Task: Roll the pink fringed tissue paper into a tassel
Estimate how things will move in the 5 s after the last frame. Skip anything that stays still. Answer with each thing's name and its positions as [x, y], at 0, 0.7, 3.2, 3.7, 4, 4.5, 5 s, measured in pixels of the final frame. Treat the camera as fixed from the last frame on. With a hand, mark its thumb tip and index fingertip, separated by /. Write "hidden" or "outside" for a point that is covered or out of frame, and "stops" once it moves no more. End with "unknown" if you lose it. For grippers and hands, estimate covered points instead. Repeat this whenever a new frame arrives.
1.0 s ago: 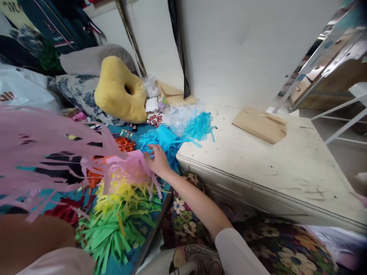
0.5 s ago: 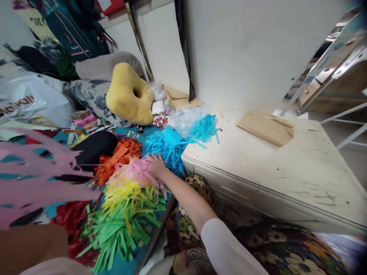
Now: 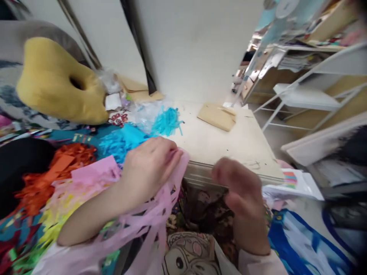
pink fringed tissue paper sheet: [167, 187] [207, 173] [215, 191] [236, 193] [223, 174] [215, 147] [229, 150]
left hand: [180, 155]/[175, 154] [191, 155]/[197, 163] unknown
right hand: [220, 194]/[217, 185] [221, 168]/[224, 169] [240, 203]/[234, 203] [277, 190]/[272, 190] [279, 178]/[274, 178] [248, 155]/[244, 149] [254, 161]/[243, 141]

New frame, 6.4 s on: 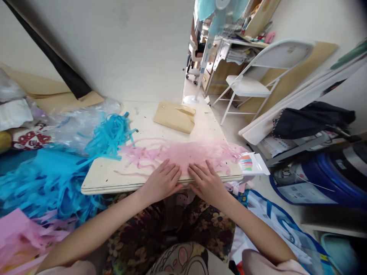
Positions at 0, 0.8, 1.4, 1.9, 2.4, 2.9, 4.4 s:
pink fringed tissue paper sheet: [183, 157] [185, 165] [186, 170] [180, 170] [179, 167] [181, 162] [184, 168]
left hand: [182, 184]/[183, 172] [180, 172]/[174, 174] [176, 172]/[171, 176] [177, 168]/[171, 174] [171, 160]/[163, 167] [172, 171]/[169, 170] [176, 165]/[169, 170]
right hand: [190, 183]/[187, 170] [193, 176]/[190, 176] [253, 172]/[250, 172] [182, 182]/[180, 170] [189, 161]/[191, 164] [189, 164]/[191, 169] [197, 172]/[194, 173]

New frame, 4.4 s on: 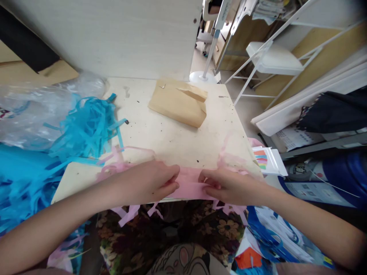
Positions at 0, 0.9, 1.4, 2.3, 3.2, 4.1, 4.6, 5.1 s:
pink fringed tissue paper sheet: [189, 183] [187, 182] [182, 181] [180, 182] stops
left hand: [178, 183]/[167, 187] [174, 176]/[169, 179] [175, 174]/[168, 182] [167, 172]/[157, 179] [169, 168]/[156, 176] [169, 167]/[156, 175] [172, 169]/[172, 170] [176, 177]/[170, 179]
right hand: [207, 188]/[202, 188] [252, 160]/[248, 160] [190, 174]/[191, 173] [200, 173]/[199, 176] [199, 168]/[205, 174] [203, 167]/[205, 174] [196, 181]/[187, 176] [187, 174]/[191, 175]

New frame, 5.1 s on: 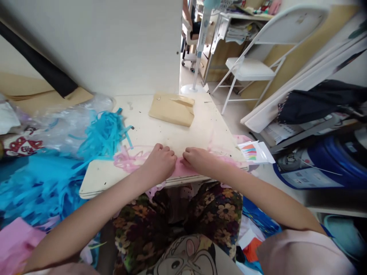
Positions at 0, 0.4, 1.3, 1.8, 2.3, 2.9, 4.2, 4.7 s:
pink fringed tissue paper sheet: [180, 168] [179, 168] [178, 167] [179, 162] [177, 161] [183, 160] [181, 158] [184, 160]
left hand: [176, 161]/[171, 165] [177, 169]/[169, 167] [174, 174]/[172, 164] [175, 169]/[173, 160] [173, 167]/[170, 161] [175, 168]/[172, 160] [199, 196]/[187, 164] [190, 195]/[176, 166]
right hand: [184, 159]/[187, 162] [183, 166]/[187, 162] [183, 173]/[188, 164] [185, 168]/[189, 160] [164, 197]/[172, 162] [186, 184]/[195, 162] stops

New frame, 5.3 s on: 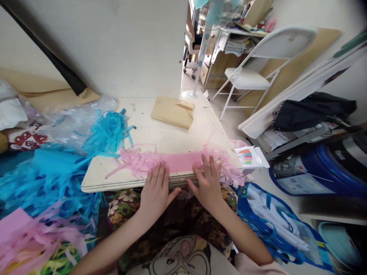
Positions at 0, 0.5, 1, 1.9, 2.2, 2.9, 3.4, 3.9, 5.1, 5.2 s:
left hand: [178, 187]/[169, 167] [164, 181]/[167, 173] [166, 179]/[167, 179] [165, 161]/[157, 169] [165, 159]/[158, 168] [164, 159]/[158, 168] [169, 164]/[172, 166] [174, 181]/[172, 167] [177, 182]/[178, 167] [181, 182]/[180, 165]

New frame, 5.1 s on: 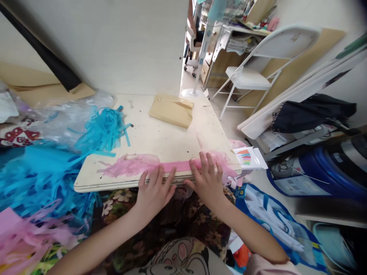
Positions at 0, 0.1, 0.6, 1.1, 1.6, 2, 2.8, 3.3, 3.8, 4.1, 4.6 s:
left hand: [174, 183]/[175, 167] [178, 183]/[178, 166] [190, 188]/[181, 161] [181, 183]/[166, 162] [173, 182]/[177, 172] [169, 180]/[173, 175] [165, 168]/[163, 171] [165, 167]/[162, 172] [166, 166]/[161, 172] [166, 167]/[161, 171] [167, 172]/[173, 170]
right hand: [185, 180]/[192, 160] [185, 180]/[192, 160] [182, 176]/[187, 158] [181, 181]/[189, 160] [185, 184]/[191, 165] [183, 180]/[178, 176] [189, 165]/[195, 169] [195, 164]/[199, 167] [194, 165]/[200, 167] [194, 166]/[200, 167] [189, 169]/[188, 168]

